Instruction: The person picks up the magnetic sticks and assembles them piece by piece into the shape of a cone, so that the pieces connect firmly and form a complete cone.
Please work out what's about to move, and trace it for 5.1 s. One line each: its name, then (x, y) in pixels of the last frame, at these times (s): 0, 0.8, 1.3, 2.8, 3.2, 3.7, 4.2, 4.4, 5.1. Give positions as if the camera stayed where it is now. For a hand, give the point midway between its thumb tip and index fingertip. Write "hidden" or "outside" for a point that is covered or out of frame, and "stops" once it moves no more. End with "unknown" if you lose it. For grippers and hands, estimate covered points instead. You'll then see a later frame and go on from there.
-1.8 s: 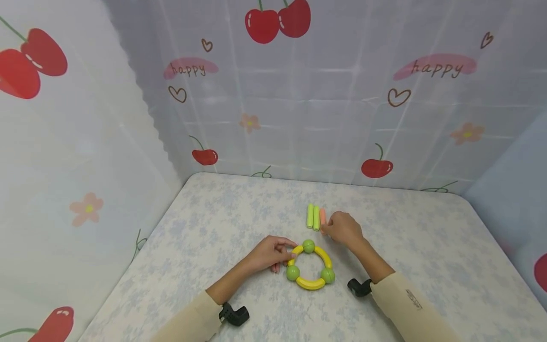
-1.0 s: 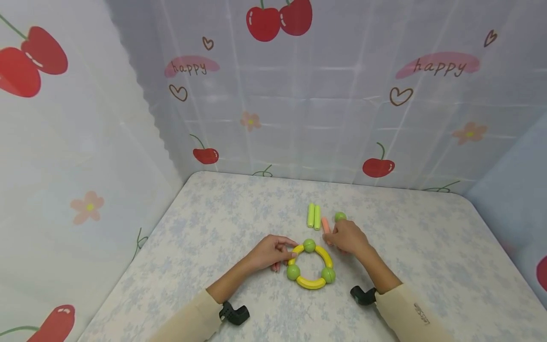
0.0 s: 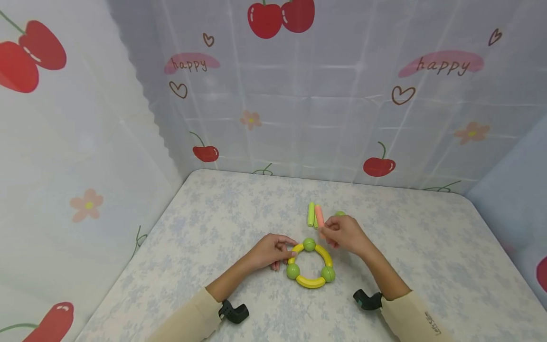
pink magnetic stick: (320, 217) (313, 230) (312, 231) (319, 233) (323, 236) (327, 239) (329, 243) (329, 246) (327, 258)
right hand: (324, 232) (313, 238) (313, 241) (326, 245) (329, 248) (333, 251) (335, 254) (336, 257) (333, 266)

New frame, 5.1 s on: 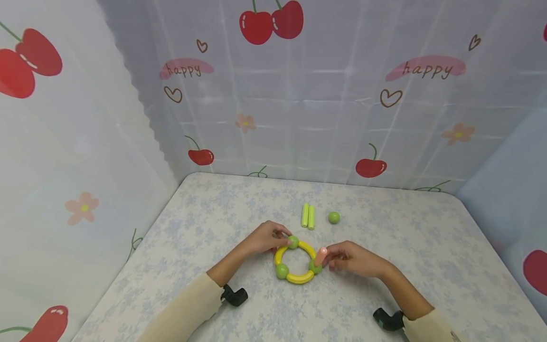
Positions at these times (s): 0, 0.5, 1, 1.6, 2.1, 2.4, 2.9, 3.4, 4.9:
lime green magnetic stick: (311, 217) (311, 217) (311, 217) (311, 217) (311, 216) (311, 216) (312, 218) (312, 217) (304, 230)
right hand: (326, 265) (324, 273) (327, 255) (317, 220) (313, 217) (313, 216) (315, 217) (314, 219) (304, 236)

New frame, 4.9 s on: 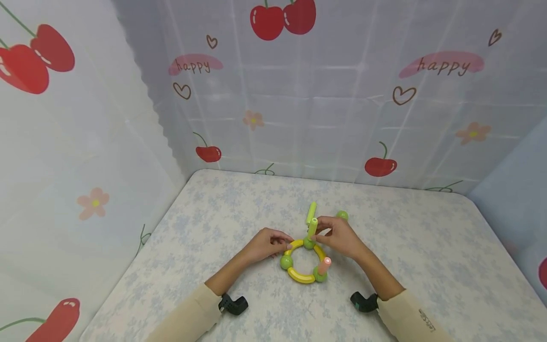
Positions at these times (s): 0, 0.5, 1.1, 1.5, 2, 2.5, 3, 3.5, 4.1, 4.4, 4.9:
pink magnetic stick: (325, 266) (325, 266) (316, 268) (301, 269) (290, 264) (283, 256) stops
lime green magnetic stick: (312, 229) (312, 229) (315, 231) (322, 238) (325, 250) (324, 259) stops
right hand: (312, 235) (314, 241) (318, 247) (323, 252) (329, 261) (331, 269) (331, 222) (316, 209) (312, 210) stops

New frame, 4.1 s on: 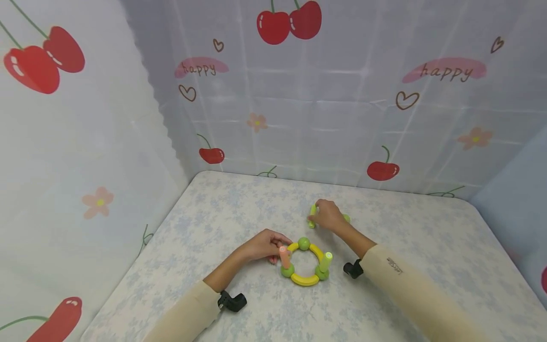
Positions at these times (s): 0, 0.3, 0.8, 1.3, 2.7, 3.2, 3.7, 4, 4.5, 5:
lime green magnetic stick: (313, 216) (312, 216) (312, 218) (314, 217) (308, 227) stops
right hand: (315, 212) (313, 214) (313, 215) (315, 214) (308, 232) (310, 232) (336, 216) (346, 217) (344, 226) (341, 229)

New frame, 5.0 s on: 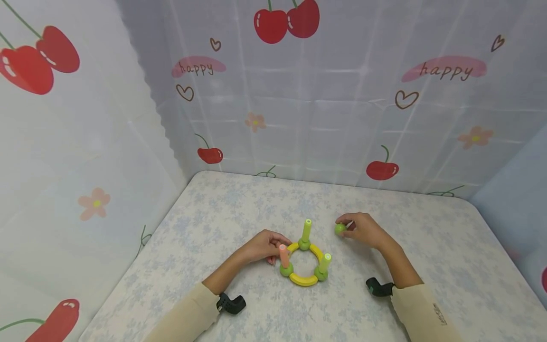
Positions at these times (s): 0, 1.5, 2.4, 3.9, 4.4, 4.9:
lime green magnetic stick: (306, 231) (306, 231) (307, 234) (305, 246) stops
green magnetic ball: (340, 229) (311, 217) (311, 220) (305, 237) stops
right hand: (340, 229) (314, 219) (314, 220) (314, 228) (328, 252) (319, 261)

